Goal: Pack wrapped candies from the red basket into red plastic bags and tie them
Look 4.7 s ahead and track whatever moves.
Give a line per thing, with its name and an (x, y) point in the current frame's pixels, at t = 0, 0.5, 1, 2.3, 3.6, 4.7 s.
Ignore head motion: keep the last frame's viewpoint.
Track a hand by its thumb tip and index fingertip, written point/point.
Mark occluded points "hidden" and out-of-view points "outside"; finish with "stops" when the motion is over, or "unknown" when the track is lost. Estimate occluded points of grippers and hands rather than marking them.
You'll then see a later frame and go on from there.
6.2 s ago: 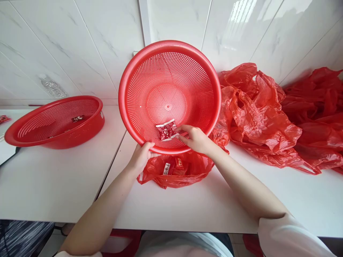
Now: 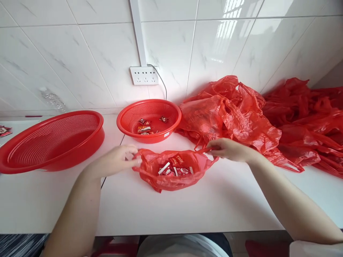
red plastic bag: (173, 170) (176, 130) (166, 131) (171, 128) (216, 163) outside
left hand: (142, 163)/(136, 163) (145, 104)/(144, 85) (173, 115)/(175, 130) (157, 127)/(147, 133) (143, 134)/(143, 133) (151, 143)/(152, 143)
right hand: (210, 153)/(209, 154) (207, 95)/(207, 94) (179, 119)/(172, 114) (183, 118)/(171, 117) (235, 165)/(214, 155) (236, 115)/(238, 103)

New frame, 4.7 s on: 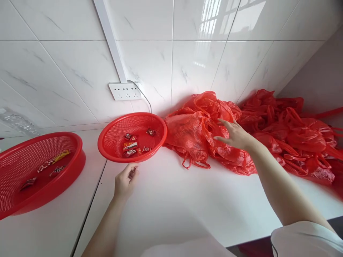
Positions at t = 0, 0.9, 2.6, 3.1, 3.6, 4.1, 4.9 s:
red plastic colander basket with sticker: (132, 137) (132, 137) (132, 137) (132, 137) (132, 137) (134, 140) (132, 127)
red plastic bag: hidden (180, 202) hidden (152, 189) (154, 189) (149, 209) (135, 211)
red-orange snack packet: (130, 146) (130, 146) (130, 146) (130, 146) (130, 146) (130, 148) (136, 158)
left hand: (138, 169)/(139, 168) (159, 219)/(162, 199) unknown
right hand: (217, 134)/(218, 122) (158, 213)/(165, 205) unknown

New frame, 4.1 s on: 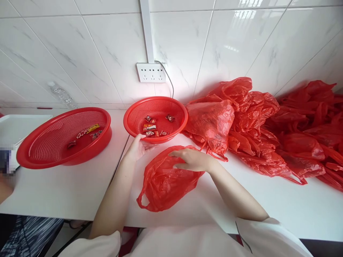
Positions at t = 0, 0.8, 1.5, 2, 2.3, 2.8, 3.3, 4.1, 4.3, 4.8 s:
red plastic colander basket with sticker: (156, 119) (156, 105) (151, 107) (165, 108) (163, 108) (154, 107) (163, 109) (156, 106) (156, 106) (163, 107)
red plastic bag: (169, 178) (159, 173) stops
dark red and white wrapped candy: hidden (174, 134) (172, 153) (169, 165) stops
dark wrapped candy: hidden hidden (162, 132) (166, 135) (168, 131) (164, 149) (164, 164) stops
red and cream wrapped candy: hidden hidden hidden hidden hidden (166, 136) (168, 137) (172, 132) (171, 136) (159, 172)
red-orange snack packet: (150, 127) (154, 136) (151, 134) (156, 137) (156, 136) (151, 135) (155, 136) (153, 134) (153, 134) (157, 134)
left hand: (147, 136)/(152, 135) (149, 145)/(153, 138) (148, 144)/(152, 138) (155, 148)/(158, 140) (153, 147)/(156, 140) (149, 144)/(153, 137) (152, 147)/(154, 141) (148, 145)/(149, 137) (147, 145)/(149, 138) (154, 147)/(156, 140)
right hand: (175, 166)/(169, 157) (177, 138)/(175, 130) (173, 150)/(171, 153) (168, 145)/(166, 136) (172, 136)/(172, 140) (170, 149)/(171, 154) (172, 144)/(169, 138) (175, 133)/(171, 130) (173, 135)/(169, 133) (162, 145)/(162, 134)

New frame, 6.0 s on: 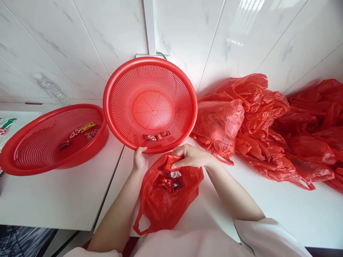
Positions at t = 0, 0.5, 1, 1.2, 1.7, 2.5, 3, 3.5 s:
red plastic colander basket with sticker: (151, 105) (171, 105) (166, 104) (161, 103) (174, 101) (153, 101) (166, 103) (148, 101)
red-orange snack packet: (171, 163) (177, 187) stops
small red and white wrapped candy: (165, 133) (174, 137) (176, 140) (174, 156) (176, 174) stops
small red wrapped candy: (159, 136) (167, 140) (167, 139) (165, 137) (167, 140) hidden hidden hidden
red and white wrapped candy: (150, 138) (157, 138) (158, 138) (156, 137) (160, 137) (159, 137) (168, 141) (164, 177)
left hand: (147, 147)/(150, 142) (155, 151)/(156, 144) (152, 150)/(152, 143) (150, 149)/(151, 141) (158, 153)/(159, 145) (150, 148)/(154, 142) (152, 150)/(153, 140) (145, 146)/(149, 140)
right hand: (175, 170)/(173, 166) (174, 143)/(172, 132) (177, 137)/(176, 142) (175, 149)/(175, 155) (169, 146)/(164, 135) (167, 147)/(162, 147) (169, 145)/(164, 144) (176, 154)/(166, 148)

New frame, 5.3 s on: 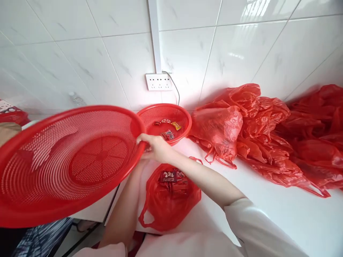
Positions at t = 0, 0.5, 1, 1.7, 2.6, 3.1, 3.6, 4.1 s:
red plastic colander basket with sticker: (72, 164) (87, 150) (86, 140) stops
red plastic bag: (170, 196) (170, 196) (170, 196) (173, 173) (190, 144) (181, 149) (185, 153) (179, 163)
right hand: (140, 156)/(138, 147) (118, 159)/(118, 149) (164, 164)/(156, 157) (221, 131)/(217, 134) (217, 117)/(221, 100) (185, 146)/(178, 146) (191, 137)/(191, 134) (195, 146)/(192, 147)

